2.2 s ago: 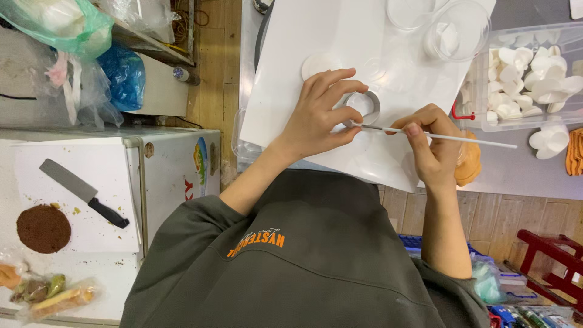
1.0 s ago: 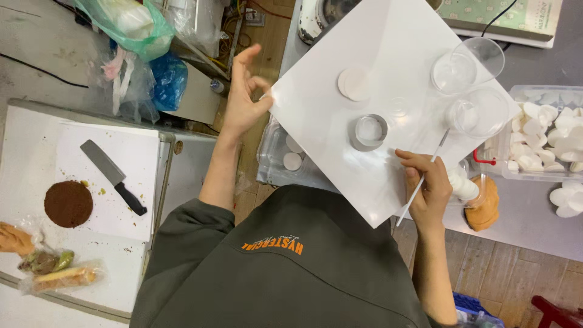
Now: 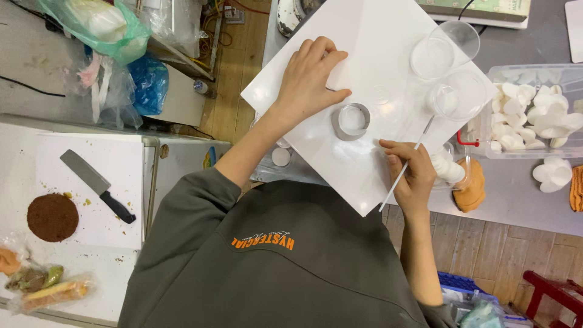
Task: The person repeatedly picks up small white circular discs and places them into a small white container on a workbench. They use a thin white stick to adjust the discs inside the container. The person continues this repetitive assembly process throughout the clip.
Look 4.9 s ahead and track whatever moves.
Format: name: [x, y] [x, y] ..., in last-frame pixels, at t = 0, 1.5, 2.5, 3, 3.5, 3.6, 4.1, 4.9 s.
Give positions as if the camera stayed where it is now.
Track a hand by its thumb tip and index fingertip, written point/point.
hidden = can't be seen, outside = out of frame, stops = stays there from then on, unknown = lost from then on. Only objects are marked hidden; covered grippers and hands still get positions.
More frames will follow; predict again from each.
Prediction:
thin white brush: [407, 164] [414, 160] [396, 129] [398, 128] [396, 127] [396, 127] [397, 126] [386, 121]
white paper disc: hidden [368, 143] [351, 125] [352, 126] stops
left hand: [345, 95]/[343, 58] [340, 119]/[331, 117] [338, 126]/[330, 131] [339, 130]/[330, 133] [351, 132]/[346, 123] [351, 130]/[348, 119] [352, 131]/[348, 119] [351, 134]/[349, 127]
right hand: [390, 152]/[390, 149] [381, 146]/[399, 149] [367, 116]/[388, 128] [367, 115]/[389, 127] [364, 117]/[388, 129] [364, 118]/[387, 128] [368, 115]/[387, 129] [371, 125]/[378, 125]

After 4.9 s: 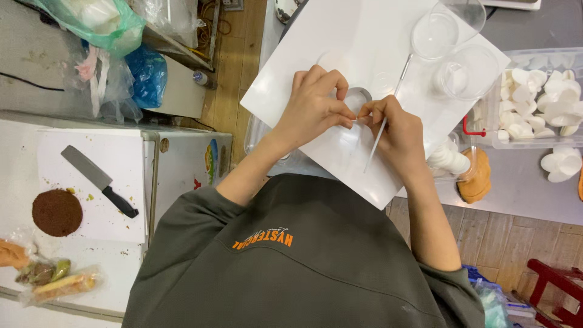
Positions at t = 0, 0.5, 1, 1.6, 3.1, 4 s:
thin white brush: [387, 114] [417, 91] outside [425, 126] [433, 135] [429, 140]
left hand: [352, 127]/[349, 120] [352, 123]/[342, 119] [357, 127]/[344, 124] [353, 127]/[343, 121] [342, 126]/[344, 114] [338, 87]/[336, 44]
right hand: [372, 118]/[379, 118] [382, 111]/[389, 82] outside/[454, 5] [398, 119]/[397, 118] [413, 115]/[409, 105] [413, 119]/[407, 112]

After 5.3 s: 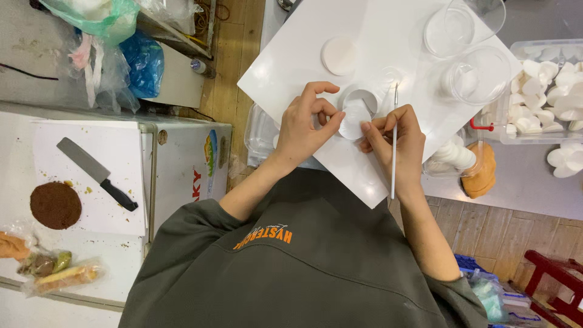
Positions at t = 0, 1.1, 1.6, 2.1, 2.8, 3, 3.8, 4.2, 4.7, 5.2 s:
thin white brush: [394, 139] [390, 135] [475, 122] [556, 2] [434, 118] [443, 119] [447, 160] [447, 160] [411, 148] [407, 139]
white paper disc: hidden hidden hidden hidden hidden hidden [337, 62] [335, 63] [366, 129] [367, 123]
left hand: [343, 115]/[334, 91] [360, 126]/[350, 121] [353, 128]/[347, 124] [354, 127]/[348, 125] [356, 127]/[348, 122] [357, 126]/[348, 122] [345, 82]/[338, 37] [349, 84]/[345, 41] [365, 124]/[368, 108] [357, 115]/[348, 104]
right hand: [366, 123]/[389, 129] [372, 128]/[382, 131] [458, 78]/[445, 55] outside/[501, 5] [399, 110]/[399, 115] [409, 109]/[407, 117] [438, 149]/[431, 134] [440, 150]/[431, 133] [380, 131]/[406, 137] [380, 121]/[404, 132]

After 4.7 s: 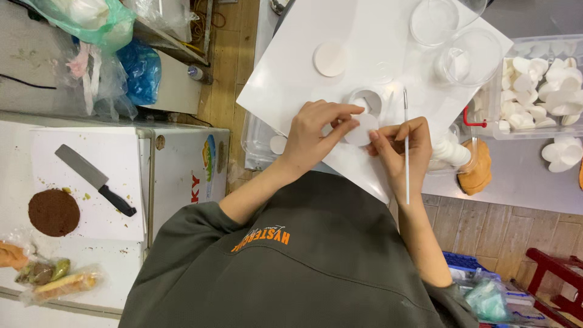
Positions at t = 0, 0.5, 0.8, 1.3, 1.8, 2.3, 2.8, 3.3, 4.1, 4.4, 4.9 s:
thin white brush: [406, 146] [402, 137] [401, 136] [403, 134] [402, 133] [403, 135] [402, 136] [412, 109] [493, 88] [432, 166] [421, 172]
left hand: [360, 124]/[362, 107] [352, 115]/[343, 104] [351, 113]/[343, 106] [353, 118]/[344, 109] [353, 117]/[345, 109] [353, 116]/[346, 113] [362, 125]/[360, 122] [360, 122]/[352, 117] [362, 123]/[356, 119] [365, 125]/[359, 120] [366, 128]/[359, 120]
right hand: [376, 130]/[401, 135] [375, 120]/[398, 130] [374, 120]/[397, 129] [378, 117]/[399, 126] [378, 117]/[398, 126] [377, 117]/[398, 127] [376, 126]/[391, 131] [383, 120]/[389, 99] [479, 73]/[470, 76] [410, 142]/[421, 146] [398, 149]/[409, 154]

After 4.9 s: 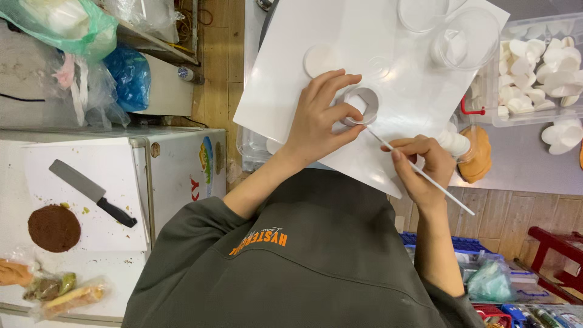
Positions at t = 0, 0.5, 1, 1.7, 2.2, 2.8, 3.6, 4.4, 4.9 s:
thin white brush: [419, 170] [435, 138] [429, 132] [446, 149] [436, 149] [447, 145] [399, 131] [396, 126] [395, 126]
white paper disc: hidden hidden hidden [320, 63] [315, 60] [404, 124] [352, 122] [349, 118] [349, 119]
left hand: [360, 129]/[352, 122] [360, 127]/[353, 122] [358, 128]/[351, 121] [331, 77]/[320, 49] [329, 76]/[320, 32] [379, 129]/[368, 106] [342, 118]/[333, 120] [338, 113]/[328, 118] [338, 115]/[328, 120]
right hand: [395, 148]/[406, 153] [396, 126]/[399, 127] [387, 120]/[391, 124] [427, 129]/[422, 123] [428, 133]/[415, 120] [414, 117]/[442, 129] [365, 118]/[391, 120] [365, 107]/[388, 115] [364, 107]/[388, 116]

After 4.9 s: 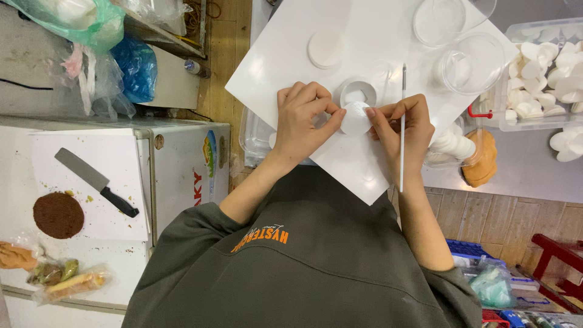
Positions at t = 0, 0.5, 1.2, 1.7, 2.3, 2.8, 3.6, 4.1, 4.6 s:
thin white brush: [403, 128] [402, 128] [390, 124] [407, 124] outside [426, 158] [437, 162] [414, 150] [428, 147]
small white cup-shaped paper form: [356, 95] [356, 95] [356, 95] [365, 112] [362, 122] [360, 101] [348, 102] stops
left hand: [344, 114]/[334, 119] [344, 114]/[334, 118] [358, 127]/[351, 117] [353, 114]/[346, 110] [352, 122]/[355, 114] [352, 117]/[348, 110] [338, 82]/[339, 58] [334, 64]/[324, 21] [339, 64]/[330, 20]
right hand: [371, 107]/[396, 116] [369, 108]/[396, 117] [375, 118]/[381, 121] [374, 122]/[388, 107] outside/[485, 4] [409, 143]/[406, 136] [430, 152]/[434, 133] [408, 146]/[408, 121] [419, 146]/[409, 125]

